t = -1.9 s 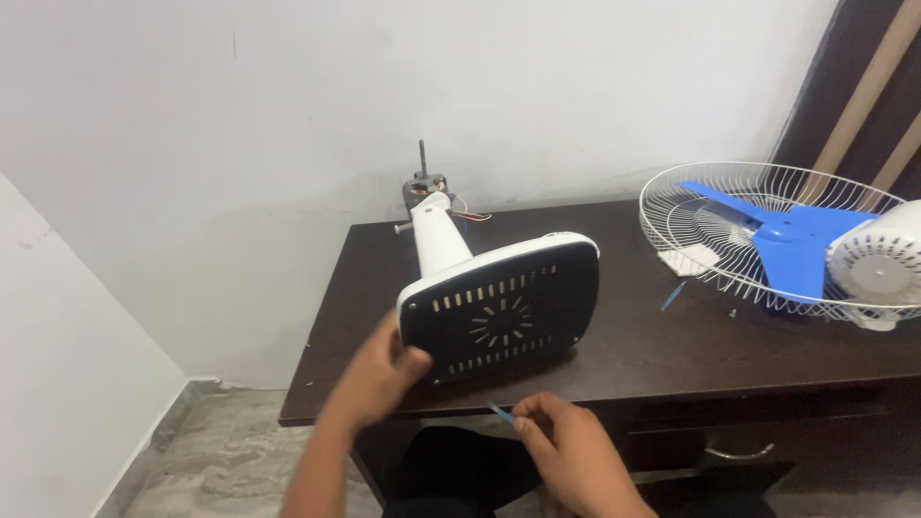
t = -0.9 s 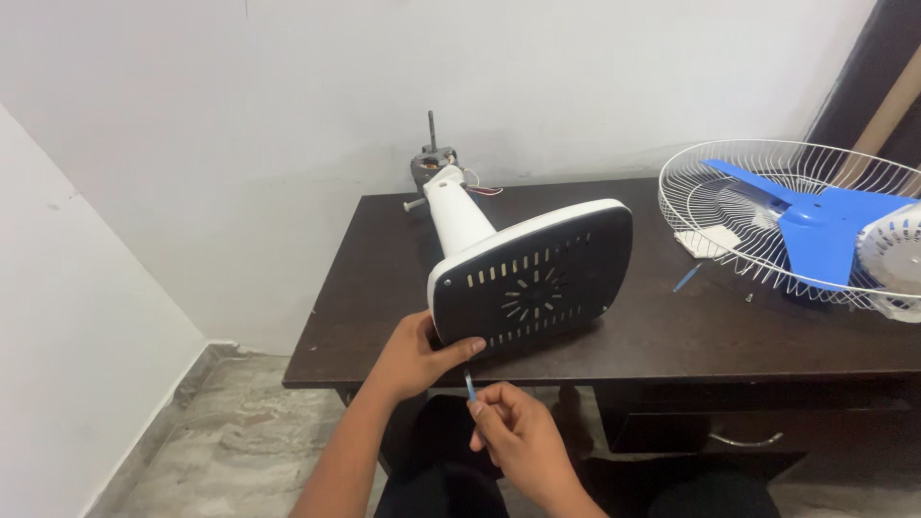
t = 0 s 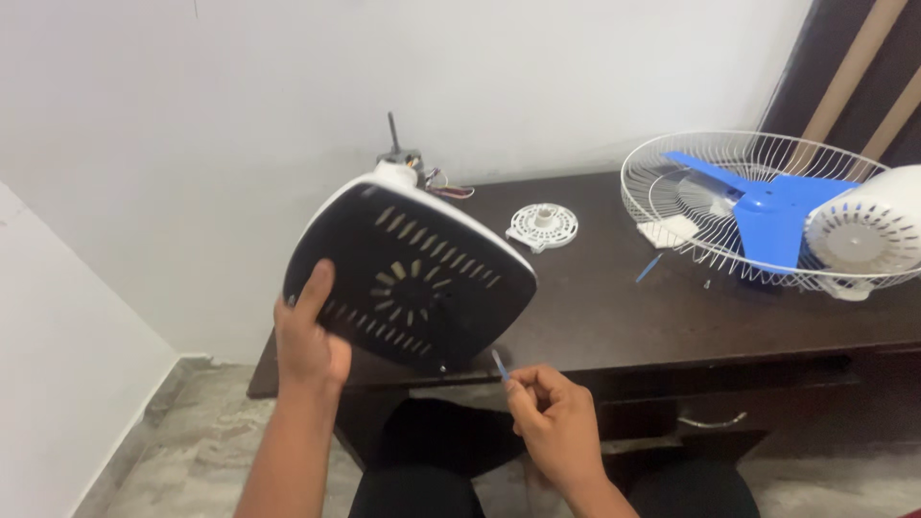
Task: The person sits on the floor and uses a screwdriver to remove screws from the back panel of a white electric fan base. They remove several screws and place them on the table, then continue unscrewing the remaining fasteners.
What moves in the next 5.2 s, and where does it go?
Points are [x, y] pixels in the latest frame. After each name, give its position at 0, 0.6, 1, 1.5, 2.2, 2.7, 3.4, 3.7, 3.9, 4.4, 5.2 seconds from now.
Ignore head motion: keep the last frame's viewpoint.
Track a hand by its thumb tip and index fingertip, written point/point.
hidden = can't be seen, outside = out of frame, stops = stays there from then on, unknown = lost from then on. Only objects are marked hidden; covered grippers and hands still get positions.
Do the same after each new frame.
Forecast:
white fan stand with black base panel and motor: [409, 266] [514, 241] [530, 242] [523, 241] [520, 242] [524, 241] [531, 240] stops
thin blue screwdriver: [507, 378] [502, 390] [530, 383] [534, 375] [535, 365] [530, 376] [544, 366] stops
left hand: [331, 268]/[334, 248] [502, 317]/[492, 287] [529, 330]/[519, 326] [520, 332]/[513, 330] [516, 332]/[506, 333] [522, 331]/[513, 323] [511, 357]/[514, 317] [510, 358]/[515, 318] [511, 358]/[514, 321] [515, 354]/[516, 320] [520, 358]/[514, 331]
right hand: [512, 384]/[505, 391] [504, 394]/[499, 402] [535, 382]/[528, 393] [542, 378]/[532, 384] [540, 375]/[543, 370] [537, 383]/[528, 364] [548, 379]/[548, 359] [553, 375]/[543, 371] [552, 378]/[546, 379] [554, 375]/[548, 380] [545, 381]/[546, 378]

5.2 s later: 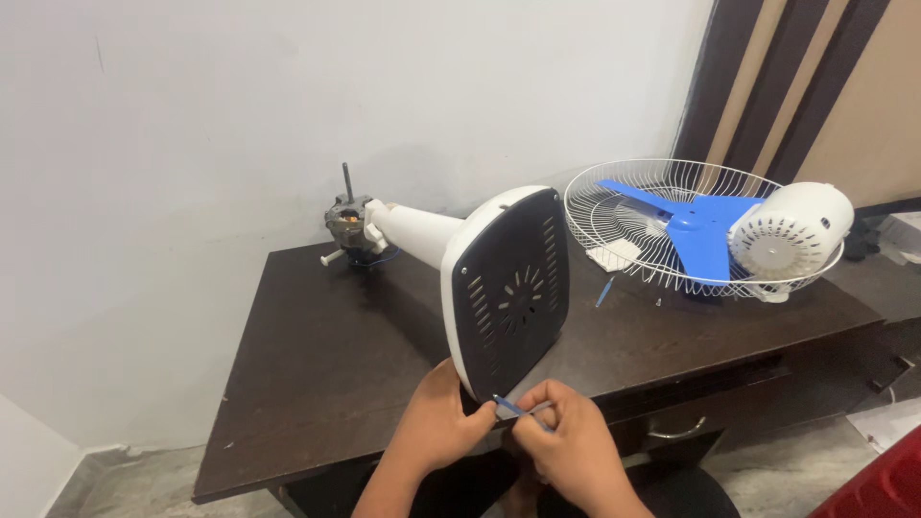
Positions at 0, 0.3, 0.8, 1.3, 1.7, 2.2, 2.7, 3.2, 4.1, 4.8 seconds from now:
right hand: [522, 425]/[523, 421] [514, 429]/[523, 424] [523, 411]/[527, 428] [521, 401]/[526, 412] [514, 417]/[518, 410] [522, 410]/[531, 412] [514, 424]/[513, 407] [513, 422]/[515, 406] [518, 428]/[511, 407] [511, 412]/[515, 410]

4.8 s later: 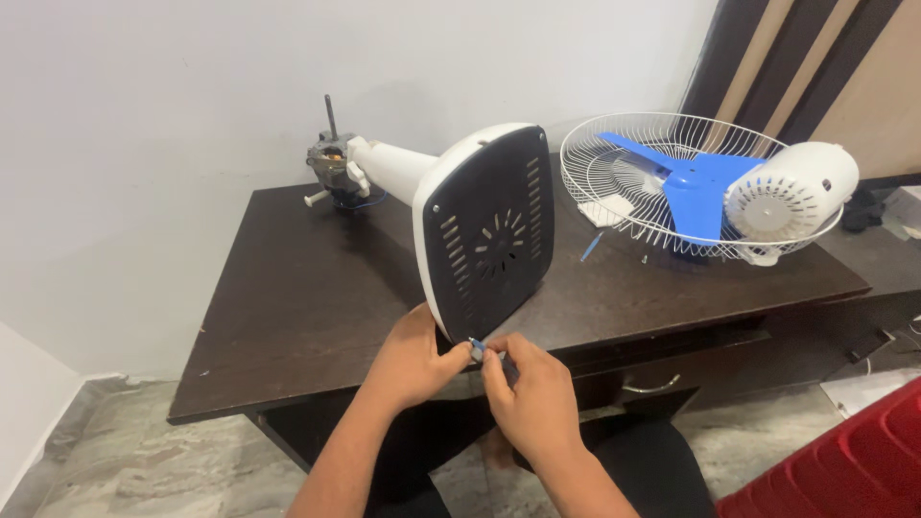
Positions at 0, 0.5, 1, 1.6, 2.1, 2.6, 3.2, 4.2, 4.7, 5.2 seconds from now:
thin blue screwdriver: [485, 350] [535, 328] [526, 324] stops
small silver screw: [472, 341] [473, 340] [473, 340] [477, 342] [482, 331] [481, 335] [493, 330] [653, 266] [659, 271] [658, 273]
left hand: [469, 345]/[461, 315] [467, 347]/[461, 315] [468, 349]/[459, 308] [466, 346]/[464, 303] [477, 329]/[469, 310] [478, 327]/[472, 311] [476, 329]/[472, 311] [469, 339]/[460, 312] stops
right hand: [487, 353]/[491, 353] [532, 337]/[537, 325] [488, 336]/[500, 331] [480, 347]/[489, 342] [477, 344]/[488, 339] [479, 344]/[490, 340] [494, 338]/[501, 338] [657, 274]/[666, 272] [664, 284]/[672, 274] [646, 304]/[656, 280]

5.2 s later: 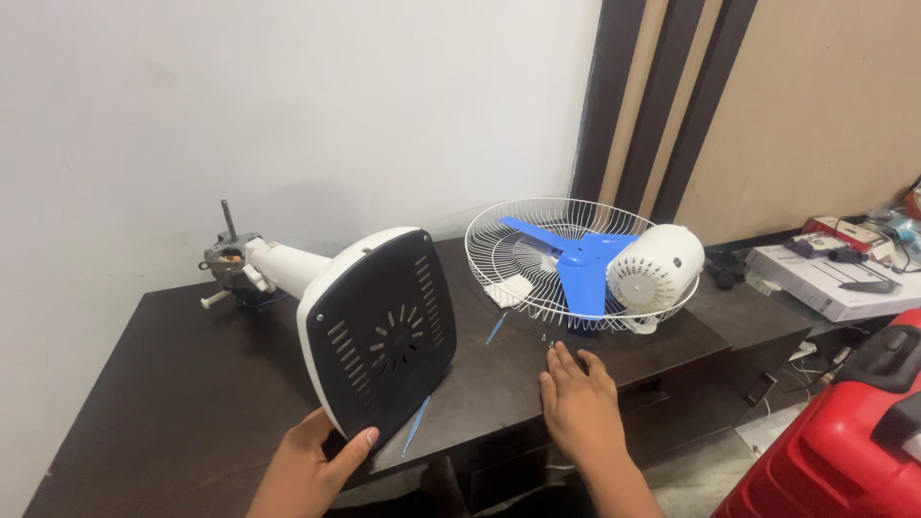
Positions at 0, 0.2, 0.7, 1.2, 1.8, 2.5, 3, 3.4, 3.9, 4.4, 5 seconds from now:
white fan stand with black base panel and motor: [368, 324] [368, 321] [369, 321] [369, 319] [363, 319] [373, 300] [375, 315] [373, 318] [371, 323] [363, 330] [330, 352]
left hand: [375, 427]/[364, 406] [375, 427]/[366, 412] [375, 429]/[366, 411] [372, 428]/[368, 413] [366, 433]/[356, 422] [374, 421]/[362, 400] [373, 427]/[366, 404] [373, 427]/[370, 406] [369, 427]/[364, 405] [345, 433]/[342, 406] [270, 445]/[224, 395]
right hand: [545, 374]/[553, 349] [541, 369]/[551, 344] [540, 368]/[550, 340] [547, 385]/[556, 352] [548, 396]/[556, 359] [552, 387]/[561, 350] [553, 394]/[560, 360] [450, 437]/[432, 413] [429, 451]/[419, 440] [424, 449]/[422, 437] [425, 448]/[426, 437]

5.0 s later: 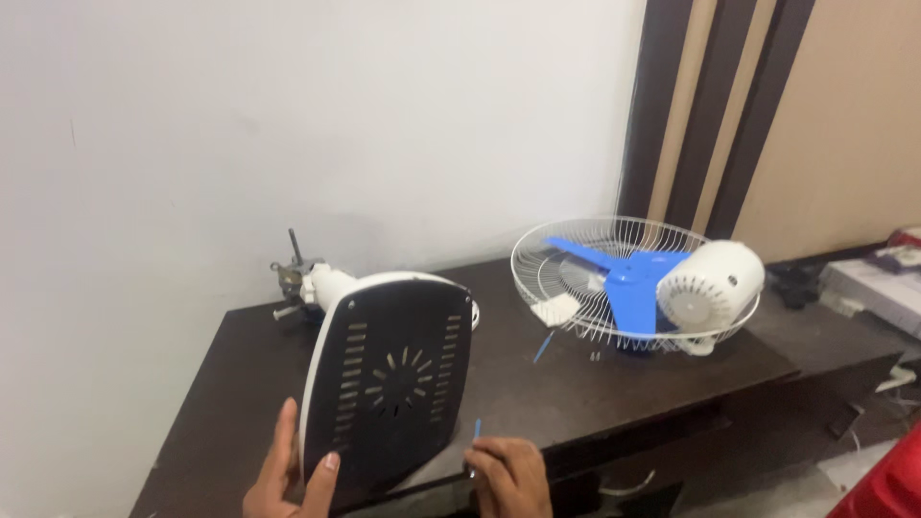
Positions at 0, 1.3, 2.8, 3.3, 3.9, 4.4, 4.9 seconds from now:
white fan stand with black base panel and motor: [383, 364] [387, 378] [344, 363] [356, 351] [377, 344] stops
thin blue screwdriver: [475, 443] [476, 439] [473, 435] [469, 433] [469, 448] [467, 458] [440, 482]
left hand: [327, 448]/[290, 398] [342, 468]/[318, 430] [298, 361]/[262, 335] [317, 400]/[332, 399] [355, 404]/[360, 395] [366, 410]/[370, 412] [372, 421]/[376, 416]
right hand: [469, 462]/[470, 452] [476, 457]/[473, 448] [470, 464]/[470, 449] [469, 466]/[467, 447] [473, 458]/[476, 449] [483, 461]/[486, 456] [451, 491]/[453, 476]

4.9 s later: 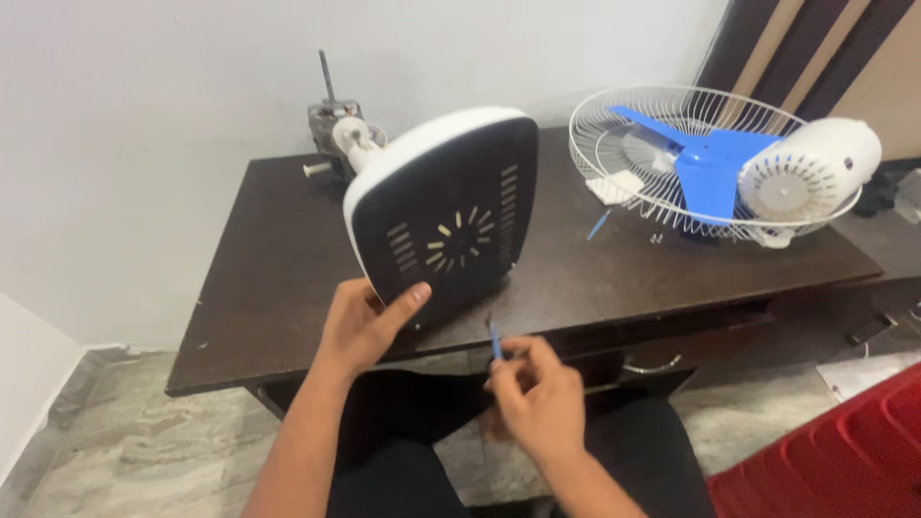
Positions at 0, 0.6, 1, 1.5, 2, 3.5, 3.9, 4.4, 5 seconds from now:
white fan stand with black base panel and motor: [436, 213] [449, 221] [445, 220] [441, 224] [446, 227] stops
thin blue screwdriver: [498, 353] [440, 374] [441, 365] [438, 364] [442, 364] [449, 375] [430, 362] [440, 376] [432, 375]
left hand: [423, 291]/[425, 287] [432, 307]/[429, 298] [431, 310]/[425, 304] [428, 304]/[424, 306] [429, 312]/[424, 309] stops
right hand: [501, 362]/[502, 349] [445, 380]/[427, 382] [449, 368]/[430, 379] [438, 368]/[434, 385] [451, 362]/[437, 375] [452, 361]/[434, 368] [433, 368]/[429, 375] [445, 358]/[430, 365] [434, 367]/[419, 375]

